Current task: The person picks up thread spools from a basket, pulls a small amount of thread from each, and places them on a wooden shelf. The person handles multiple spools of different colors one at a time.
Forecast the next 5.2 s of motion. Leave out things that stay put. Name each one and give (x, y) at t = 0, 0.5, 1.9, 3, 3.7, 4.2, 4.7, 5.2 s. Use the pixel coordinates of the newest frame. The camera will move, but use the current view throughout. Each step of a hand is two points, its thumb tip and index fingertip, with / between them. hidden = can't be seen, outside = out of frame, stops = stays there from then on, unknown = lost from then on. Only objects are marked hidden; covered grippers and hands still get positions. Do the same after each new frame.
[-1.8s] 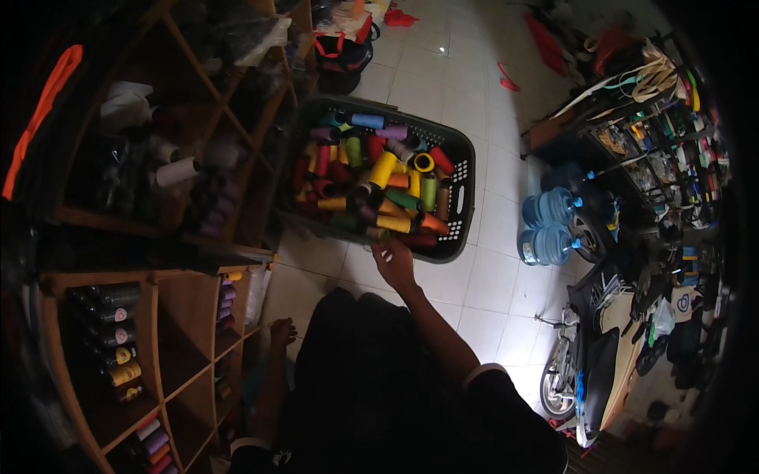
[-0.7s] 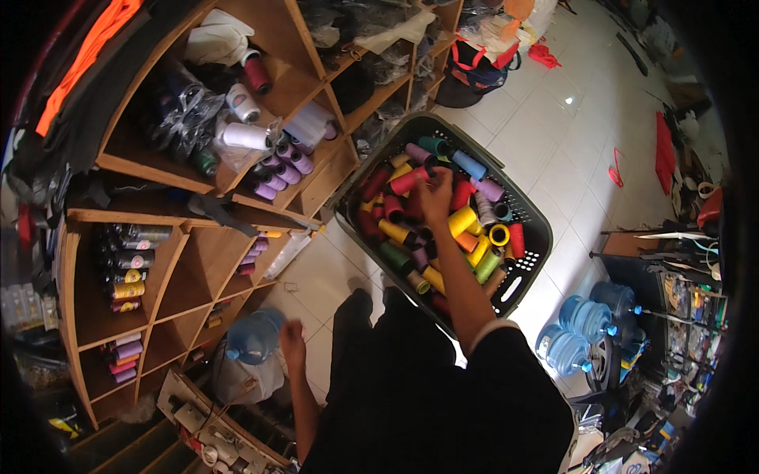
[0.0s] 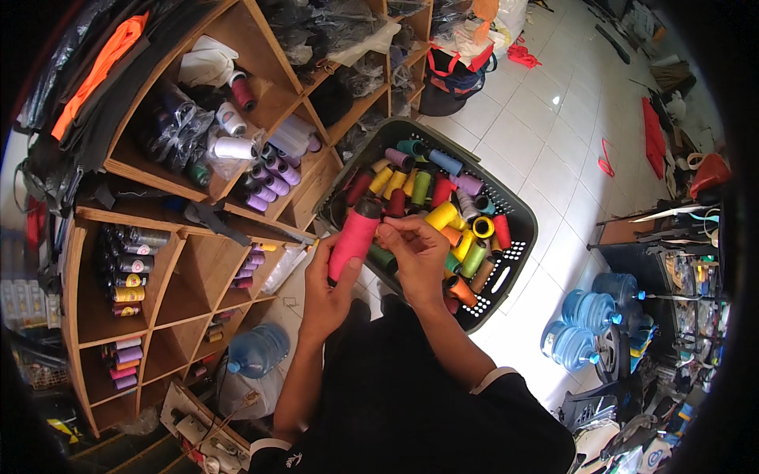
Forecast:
bright pink thread spool: (353, 243) (310, 248) (273, 253) (273, 255) (282, 237) (313, 291) (328, 318) (319, 263)
left hand: (355, 257)/(350, 240) (284, 258)/(325, 244) (248, 288)/(291, 239) (249, 289)/(288, 240) (289, 265)/(254, 247) (301, 308)/(285, 267) (291, 342)/(293, 286) (279, 292)/(294, 265)
right hand: (383, 233)/(384, 219) (371, 239)/(373, 231) (361, 215)/(357, 195) (325, 244)/(323, 195) (328, 262)/(331, 260) (335, 282)/(337, 274) (337, 294)/(337, 291) (341, 312)/(301, 214)

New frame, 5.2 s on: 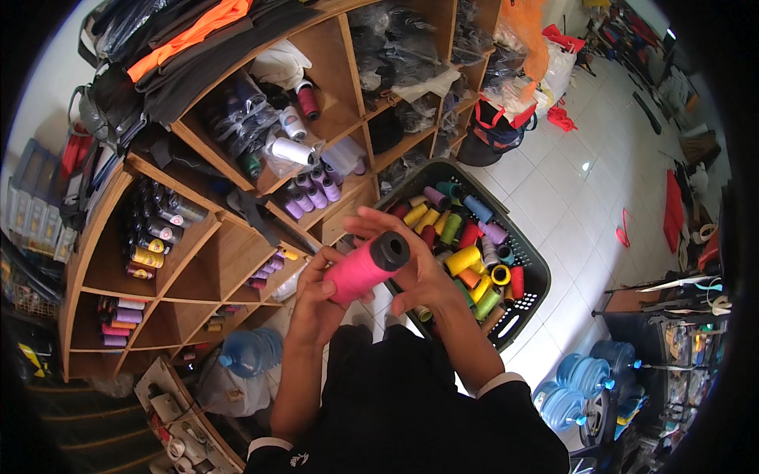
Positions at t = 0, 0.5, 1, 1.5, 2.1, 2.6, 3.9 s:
bright pink thread spool: (365, 268) (360, 241) (371, 258) (398, 278) (447, 291) stops
yellow thread spool: (500, 275) (500, 275) (500, 275) (500, 275) (500, 275) (507, 277) (488, 244)
left hand: (329, 283)/(344, 264) (359, 275)/(339, 264) (375, 286)/(364, 266) (397, 301)/(393, 280) (367, 297)/(365, 290) (356, 298)/(353, 294) (355, 299)/(352, 294)
right hand: (387, 309)/(367, 219) (377, 248)/(368, 233) (384, 270)/(382, 251) (402, 291)/(412, 277) (491, 285)/(509, 280) (507, 279)/(516, 283) (498, 310)/(511, 295)

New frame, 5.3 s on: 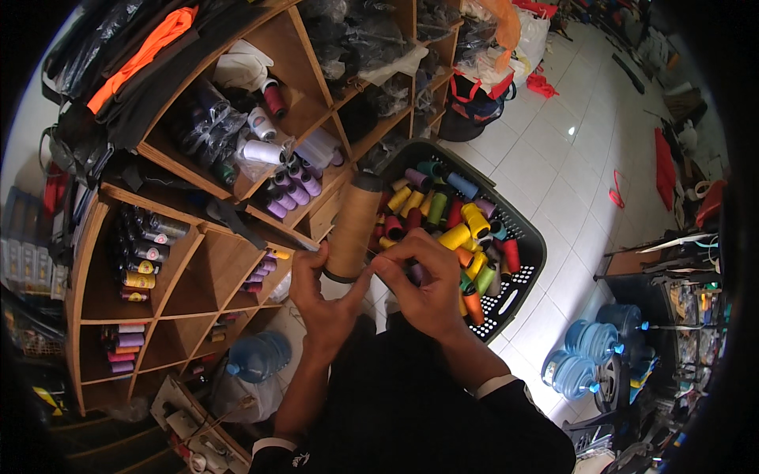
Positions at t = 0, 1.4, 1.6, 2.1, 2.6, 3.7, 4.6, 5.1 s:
tan thread spool: (352, 229) (318, 241) (323, 245) (324, 246) (270, 258) (167, 456) (126, 422) (104, 384)
left hand: (367, 270)/(329, 252) (333, 276)/(299, 262) (341, 280)/(301, 263) (344, 290)/(308, 259) (307, 292)/(282, 261) (199, 442)/(190, 435) (139, 418)/(137, 418) (114, 383)/(110, 384)
right hand: (379, 264)/(384, 261) (353, 278)/(359, 274) (354, 274)/(359, 270) (348, 270)/(356, 263) (306, 284)/(299, 243) (202, 435)/(191, 425) (143, 413)/(138, 408) (115, 381)/(110, 373)

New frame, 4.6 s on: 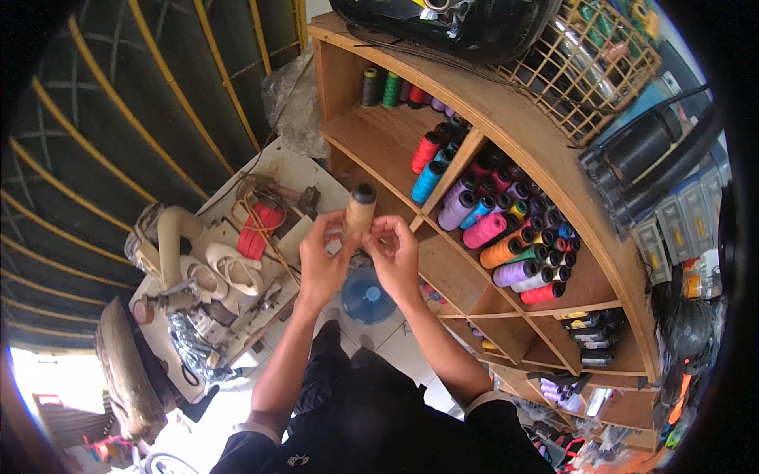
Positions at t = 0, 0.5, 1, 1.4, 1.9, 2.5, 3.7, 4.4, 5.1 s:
tan thread spool: (359, 214) (384, 117) (392, 103) (392, 104) (392, 104) (391, 102) (393, 106) (422, 186) (422, 180)
left hand: (359, 233)/(348, 215) (374, 124)/(367, 112) (382, 115)/(379, 94) (382, 116)/(377, 97) (387, 116)/(379, 102) (384, 117)/(378, 102) (375, 114)/(378, 102) (397, 174)/(409, 168) (398, 175)/(409, 163)
right hand: (364, 237)/(374, 226) (379, 130)/(388, 118) (386, 108)/(394, 104) (383, 110)/(393, 103) (376, 109)/(394, 105) (382, 109)/(392, 104) (388, 112)/(401, 103) (381, 185)/(419, 185) (380, 178)/(416, 184)

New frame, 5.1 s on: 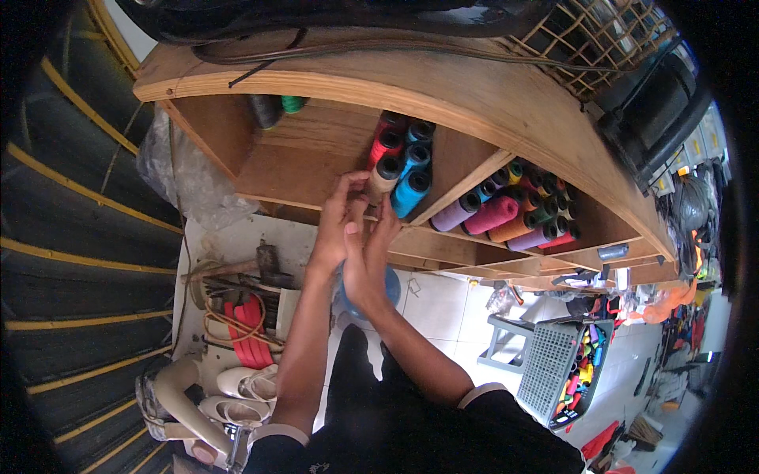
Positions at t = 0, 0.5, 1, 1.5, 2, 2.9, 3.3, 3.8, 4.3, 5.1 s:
tan thread spool: (382, 180) (352, 175) hidden hidden hidden hidden hidden hidden hidden hidden
left hand: (361, 199)/(364, 176) (381, 287)/(380, 288) (398, 340)/(393, 337) (488, 329)/(486, 325) (501, 322)/(495, 320) (489, 364)/(483, 364) (487, 375)/(479, 374) (483, 376)/(477, 376) (500, 369)/(495, 371) (517, 365)/(511, 366)
right hand: (350, 225)/(387, 198) (397, 302)/(394, 307) (461, 405)/(456, 407) (508, 425)/(509, 425) (562, 388)/(570, 390) (564, 381)/(569, 383) (572, 375)/(567, 379) (569, 383)/(566, 389) (556, 382)/(563, 376) (567, 344)/(572, 336)

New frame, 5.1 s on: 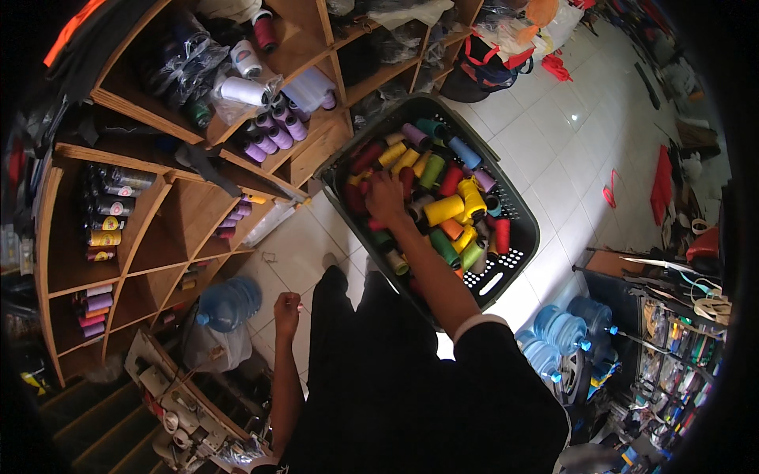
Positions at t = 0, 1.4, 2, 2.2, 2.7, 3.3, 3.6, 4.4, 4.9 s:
pink thread spool: (369, 187) (378, 248) (384, 256) (385, 255) (340, 251) (336, 246) (334, 243) (337, 248) (344, 251)
left hand: (296, 294)/(297, 297) (325, 252)/(341, 218) (380, 292)/(363, 239) (383, 292)/(363, 238) (309, 267)/(344, 223) (300, 264)/(333, 222) (341, 274)/(316, 225) (344, 289)/(307, 237) (337, 293)/(317, 244)
right hand: (367, 196)/(370, 178) (425, 228)/(425, 203) (410, 248)/(422, 228) (416, 245)/(422, 240) (449, 201)/(449, 198) (361, 292)/(367, 270) (359, 291)/(371, 273) (378, 282)/(386, 276) (374, 276)/(384, 270)

